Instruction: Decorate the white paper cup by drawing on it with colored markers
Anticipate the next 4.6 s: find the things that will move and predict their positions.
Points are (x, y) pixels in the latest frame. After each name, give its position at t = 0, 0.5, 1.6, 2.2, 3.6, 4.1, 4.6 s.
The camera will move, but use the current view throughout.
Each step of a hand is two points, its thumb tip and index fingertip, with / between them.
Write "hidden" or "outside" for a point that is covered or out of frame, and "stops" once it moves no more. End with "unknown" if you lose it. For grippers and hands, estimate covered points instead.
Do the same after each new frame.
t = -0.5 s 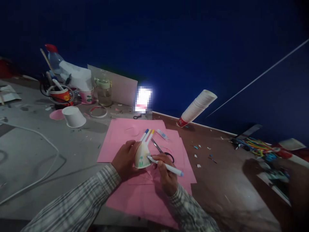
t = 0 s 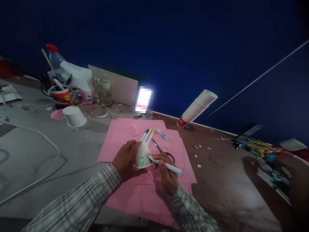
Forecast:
white marker with light blue end: (167, 166) (168, 165) (174, 161) (156, 168) (161, 171) (163, 167) (161, 171)
left hand: (147, 166)/(142, 142) (147, 167)/(143, 142) (146, 165)/(142, 141) (145, 164)/(141, 139) (143, 161)/(143, 142) stops
right hand: (161, 160)/(152, 159) (162, 158)/(153, 159) (169, 157)/(161, 149) (153, 160)/(146, 161) (154, 165)/(149, 165) (155, 163)/(151, 162) (153, 165)/(148, 166)

